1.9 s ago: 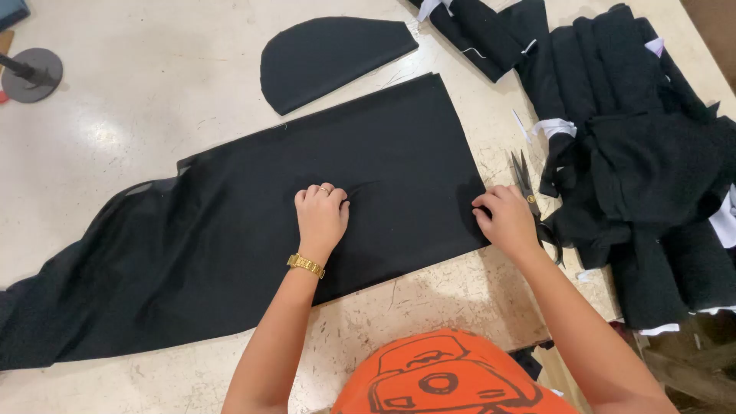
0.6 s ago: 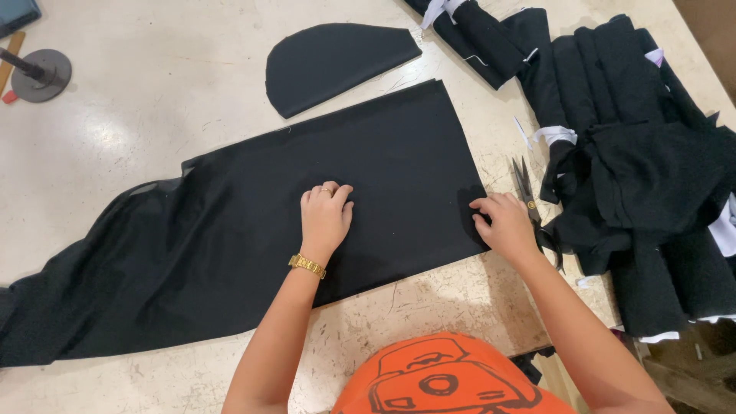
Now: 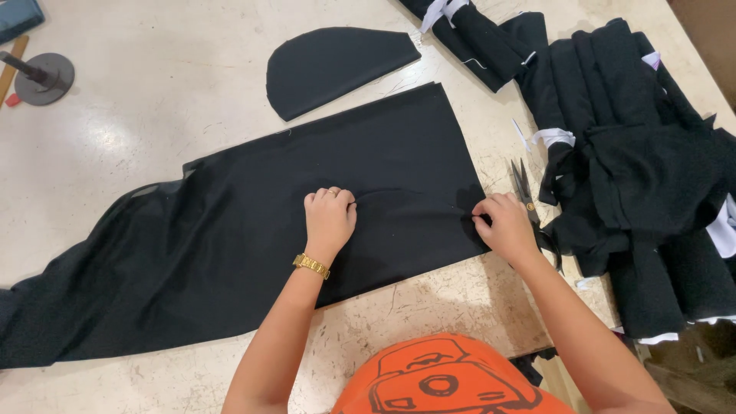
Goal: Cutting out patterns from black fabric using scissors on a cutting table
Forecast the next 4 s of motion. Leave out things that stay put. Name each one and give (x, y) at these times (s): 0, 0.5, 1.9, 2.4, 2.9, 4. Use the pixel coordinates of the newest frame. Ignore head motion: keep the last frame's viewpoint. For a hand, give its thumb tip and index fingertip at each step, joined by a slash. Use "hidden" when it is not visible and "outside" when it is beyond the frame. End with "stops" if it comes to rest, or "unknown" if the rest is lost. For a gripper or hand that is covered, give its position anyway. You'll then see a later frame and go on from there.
black-handled tailor scissors: (529, 206) (529, 206) (529, 206) (529, 206) (530, 215) (560, 234)
left hand: (352, 206)/(351, 202) (349, 205)/(349, 196) (352, 294)/(352, 292) (354, 298)/(355, 296) (350, 291)/(342, 277) (424, 238)/(387, 196)
right hand: (475, 220)/(476, 214) (476, 215)/(474, 202) (502, 247)/(499, 245) (504, 249)/(502, 247) (527, 256)/(542, 245) (588, 253)/(607, 256)

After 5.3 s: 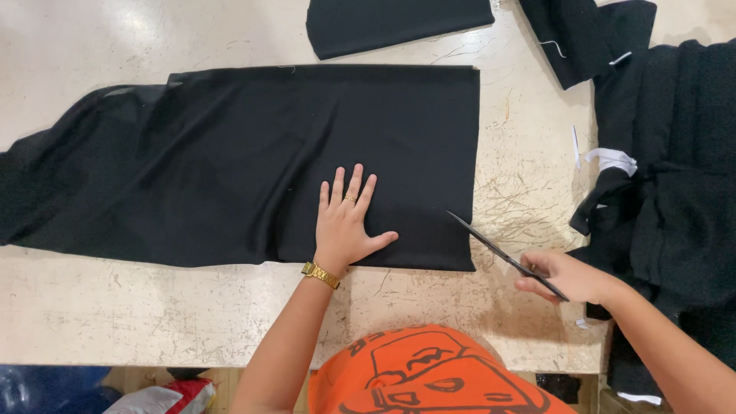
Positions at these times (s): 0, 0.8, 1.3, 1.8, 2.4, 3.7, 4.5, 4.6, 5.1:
black-handled tailor scissors: (501, 254) (478, 234) (469, 223) (450, 204) (438, 190) (410, 167) (389, 153) (384, 154) (368, 147)
right hand: (514, 283)/(531, 285) (486, 263)/(503, 264) (477, 249)/(497, 251) (463, 226)/(482, 227) (453, 212)/(471, 208) (432, 186)/(450, 173) (415, 166)/(428, 153) (409, 169)/(423, 153) (394, 159)/(405, 141)

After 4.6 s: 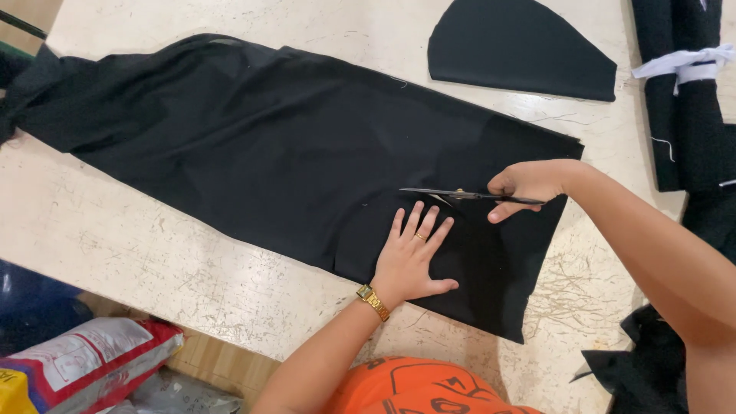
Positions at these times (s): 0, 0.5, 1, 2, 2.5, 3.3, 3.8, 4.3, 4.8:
black-handled tailor scissors: (468, 195) (456, 184) (444, 175) (543, 363) outside (505, 406) (508, 395) (515, 383) (496, 401)
right hand: (492, 221)/(510, 209) (483, 207)/(498, 193) (473, 192)/(486, 180) (530, 397)/(527, 401) outside outside (497, 410)/outside (499, 398)/outside outside

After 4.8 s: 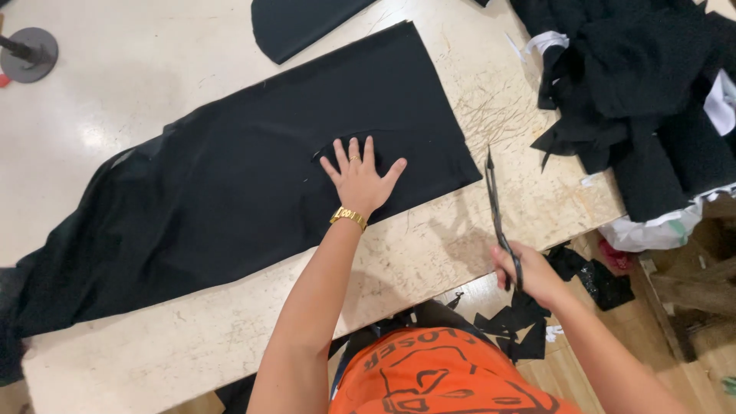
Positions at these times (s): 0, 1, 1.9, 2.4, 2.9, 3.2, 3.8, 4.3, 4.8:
black-handled tailor scissors: (498, 221) (273, 301) (247, 305) (246, 298) (229, 294) (215, 290) (205, 275) (212, 263) (214, 255)
left hand: (404, 162)/(370, 141) (291, 244)/(263, 208) (289, 249)/(258, 212) (289, 250)/(257, 213) unknown
right hand: (490, 244)/(494, 266) (338, 306)/(356, 319) (323, 302)/(341, 315) (312, 293)/(327, 308) (296, 284)/(309, 304) (285, 277)/(297, 300) (279, 259)/(286, 285) (277, 249)/(286, 274) (277, 239)/(283, 263)

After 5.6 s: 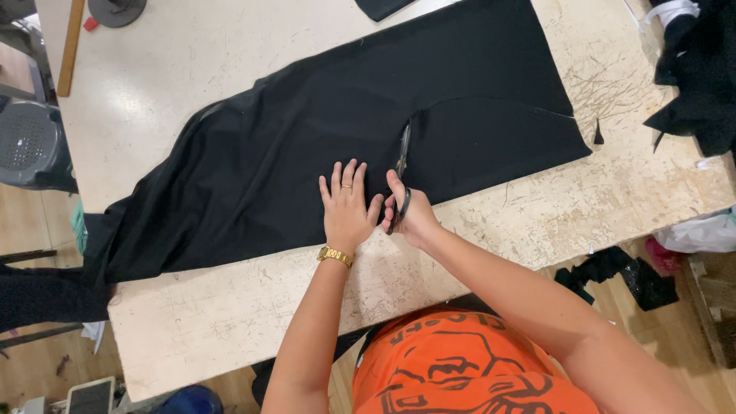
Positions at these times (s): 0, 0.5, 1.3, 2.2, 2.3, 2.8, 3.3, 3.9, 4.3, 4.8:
black-handled tailor scissors: (401, 168) (547, 196) (654, 144) stops
curved black fabric piece: (489, 147) (489, 147) (489, 147) (491, 143) (493, 142) (509, 138) (508, 146) (508, 145) (507, 145) (517, 145)
left hand: (381, 198)/(364, 164) (380, 207)/(370, 172) (462, 182)/(447, 174) (481, 194)/(471, 181) (481, 194)/(472, 180) (487, 193)/(485, 185) (469, 186)/(460, 178) (458, 172)/(448, 161) (448, 176)/(429, 165) (468, 168)/(445, 166)
right hand: (390, 169)/(387, 202) (550, 229)/(560, 228) (693, 148)/(707, 145) (595, 156)/(593, 152) (600, 152)/(599, 146) (624, 133)/(615, 133) (622, 136)/(624, 127) (622, 125)/(625, 120) (605, 140)/(615, 132) (603, 137)/(612, 131)

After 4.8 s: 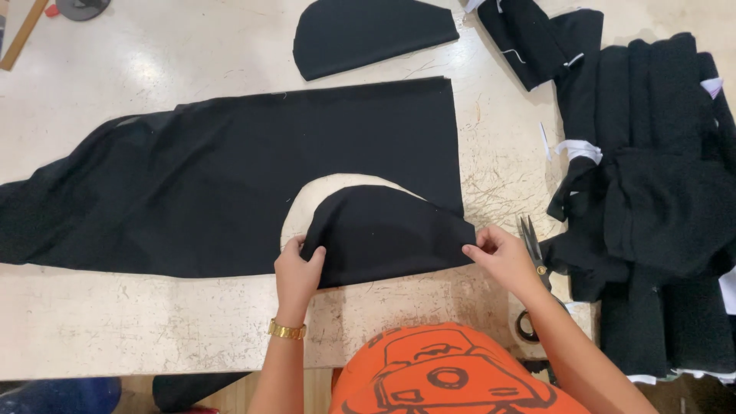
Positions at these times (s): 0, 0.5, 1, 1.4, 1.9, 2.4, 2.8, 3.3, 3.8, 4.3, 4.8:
curved black fabric piece: (384, 236) (382, 239) outside (369, 148) outside (366, 16) (366, 14) (352, 74) (345, 69) stops
curved black fabric piece: (367, 34) (367, 34) (367, 34) (367, 34) (367, 34) (367, 34) (366, 26) (347, 85) (340, 80) (340, 80) hidden
black fabric bundle tied with white strip: (520, 34) (520, 34) (520, 34) (520, 34) (520, 34) (520, 34) (520, 34) (520, 34) outside outside outside
left hand: (321, 247)/(308, 238) (308, 237)/(300, 209) (267, 0)/outside (300, 158)/(298, 136) outside (298, 33)/(289, 20) (323, 59)/(322, 53) (284, 74)/(292, 52) (304, 86)/(300, 89) (323, 95)/(320, 107) (332, 92)/(325, 103)
right hand: (467, 252)/(478, 249) (484, 214)/(488, 196) outside (455, 144)/(459, 136) outside (459, 14)/outside (444, 31)/(444, 30) (452, 66)/(462, 48) (508, 29)/(522, 26) (427, 18)/outside (391, 100)/(405, 66)

